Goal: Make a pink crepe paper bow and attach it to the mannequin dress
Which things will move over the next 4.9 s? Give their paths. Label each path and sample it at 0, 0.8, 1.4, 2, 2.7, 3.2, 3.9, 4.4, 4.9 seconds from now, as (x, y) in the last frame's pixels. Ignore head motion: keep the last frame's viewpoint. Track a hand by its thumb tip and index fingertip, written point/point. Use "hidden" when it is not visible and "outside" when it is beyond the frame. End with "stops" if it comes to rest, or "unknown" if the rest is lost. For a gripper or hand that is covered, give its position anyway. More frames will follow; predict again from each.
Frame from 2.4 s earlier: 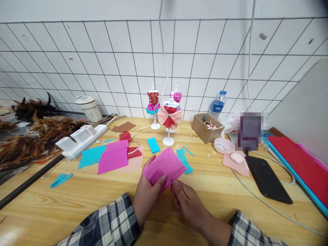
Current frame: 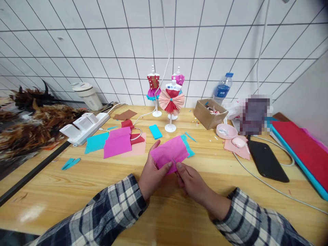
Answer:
pink crepe paper piece: (170, 154) (163, 155) (170, 162) (175, 176) (181, 182) (182, 184) (177, 166) (178, 172) (167, 161)
black thread snips: (175, 164) (180, 157) (195, 157) (191, 161) (187, 153) (196, 146) (196, 150) (198, 157) (180, 160)
left hand: (173, 161)/(158, 142) (160, 155)/(161, 147) (167, 163)/(174, 153) (178, 188)/(179, 182) (170, 170)/(166, 170) (173, 187)/(180, 163) (172, 165)/(172, 171) (178, 179)/(177, 179) (168, 164)/(166, 169)
right hand: (177, 162)/(178, 178) (181, 160)/(178, 169) (180, 165)/(192, 163) (181, 172)/(191, 169) (190, 156)/(193, 167) (199, 147)/(196, 161) (185, 156)/(193, 156) (184, 160)/(195, 164) (185, 162)/(181, 172)

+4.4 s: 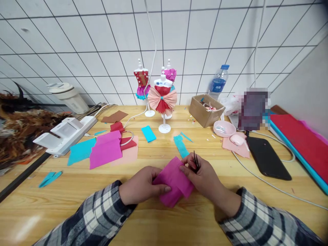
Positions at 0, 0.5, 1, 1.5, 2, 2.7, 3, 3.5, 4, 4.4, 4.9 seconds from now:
pink crepe paper piece: (174, 181) (161, 169) (164, 168) (163, 169) (164, 171) (165, 171) (165, 171) (164, 167) (165, 171) (165, 175) (166, 177)
black thread snips: (196, 162) (175, 168) (171, 175) (171, 175) stops
left hand: (174, 191)/(173, 189) (163, 173)/(161, 178) (165, 174)/(162, 177) (166, 174)/(160, 178) (168, 177)/(170, 176) (169, 178)/(170, 177) (169, 178)/(169, 178) (165, 170)/(166, 178) (163, 173)/(168, 178) (167, 177)/(171, 178) (168, 178)/(173, 179)
right hand: (180, 166)/(193, 170) (180, 171)/(178, 181) (176, 173)/(179, 190) (174, 177)/(174, 189) (172, 176)/(173, 187) (171, 176)/(173, 186) (171, 177)/(173, 187) (171, 175)/(171, 186) (172, 176)/(172, 189) (172, 176)/(176, 191) (171, 176)/(175, 189)

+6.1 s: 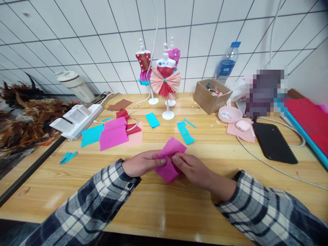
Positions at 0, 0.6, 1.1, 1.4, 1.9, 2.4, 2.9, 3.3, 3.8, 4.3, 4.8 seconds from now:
pink crepe paper piece: (171, 157) (173, 157) (173, 159) (174, 159) (175, 158) (172, 148) (171, 141) (166, 143) (171, 145) (182, 149) (175, 145)
pink crepe paper offcut: hidden hidden hidden hidden hidden (154, 163) (148, 126) stops
black thread snips: (170, 158) (172, 155) (175, 156) (174, 156) (172, 155) (190, 144) (189, 143) (188, 134) (189, 126) stops
left hand: (170, 162)/(178, 161) (169, 162)/(172, 166) (170, 165)/(172, 168) (170, 165)/(173, 167) (173, 166)/(176, 169) (159, 150)/(164, 144) (145, 122)/(143, 111) (167, 141)/(164, 148) (172, 145)/(173, 140) (170, 154)/(171, 151) (133, 126)/(132, 128)
right hand: (172, 157)/(176, 170) (171, 157)/(171, 167) (171, 156)/(175, 169) (171, 157)/(174, 170) (170, 157)/(172, 169) (178, 153)/(178, 142) (181, 150)/(182, 151) (183, 142)/(181, 148) (183, 137)/(180, 132) (188, 135)/(187, 138) (182, 144)/(177, 140)

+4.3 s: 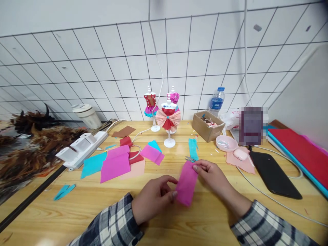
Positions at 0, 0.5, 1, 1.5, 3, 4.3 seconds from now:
pink crepe paper piece: (187, 183) (180, 178) (179, 186) stops
thin white tape roll: (133, 152) (134, 152) (136, 155) (133, 147) (173, 177) (169, 177)
left hand: (175, 189)/(175, 183) (137, 155)/(136, 157) (139, 159)/(137, 161) (132, 151)/(132, 149) (178, 195)/(181, 192) (171, 186)/(173, 189)
right hand: (191, 166)/(190, 169) (186, 175)/(181, 170) (193, 172)/(190, 168) (197, 167)/(195, 163) (184, 188)/(185, 173) (191, 179)/(189, 182)

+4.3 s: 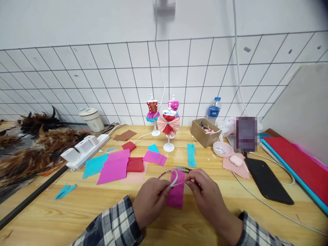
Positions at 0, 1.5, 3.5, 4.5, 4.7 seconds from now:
thin white tape roll: (168, 180) (148, 166) stops
short double-sided tape strip: (180, 183) (194, 184) (160, 173) (174, 182) (175, 184)
left hand: (170, 187)/(172, 191) (195, 186)/(190, 192) (157, 186)/(163, 181) (174, 190)/(179, 189) (174, 187)/(176, 190)
right hand: (188, 181)/(187, 184) (198, 182)/(201, 186) (234, 132)/(257, 126) (179, 186)/(176, 187) (179, 186)/(177, 189)

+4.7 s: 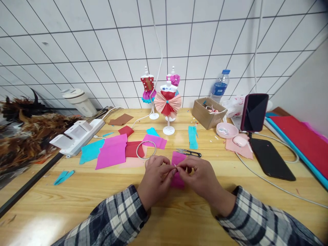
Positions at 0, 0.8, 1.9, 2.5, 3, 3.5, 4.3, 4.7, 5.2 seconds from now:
short double-sided tape strip: (175, 167) (173, 168) (174, 169) (173, 168) (173, 170) (176, 168) (176, 175) (174, 173) (176, 183)
white tape backing strip: hidden hidden hidden hidden hidden (183, 161) (223, 100) (216, 110) hidden
left hand: (174, 169)/(176, 172) (173, 170)/(174, 176) (173, 172)/(175, 177) (172, 173)/(174, 178) (173, 173)/(174, 177) (173, 176)/(180, 180) (169, 181)/(178, 189) (171, 180)/(177, 188) (179, 186)/(180, 197)
right hand: (180, 168)/(178, 172) (178, 172)/(174, 171) (178, 172)/(174, 171) (177, 173)/(174, 173) (177, 172)/(175, 171) (186, 159)/(186, 161) (224, 99)/(224, 99) (216, 116)/(213, 107) (180, 178)/(178, 181)

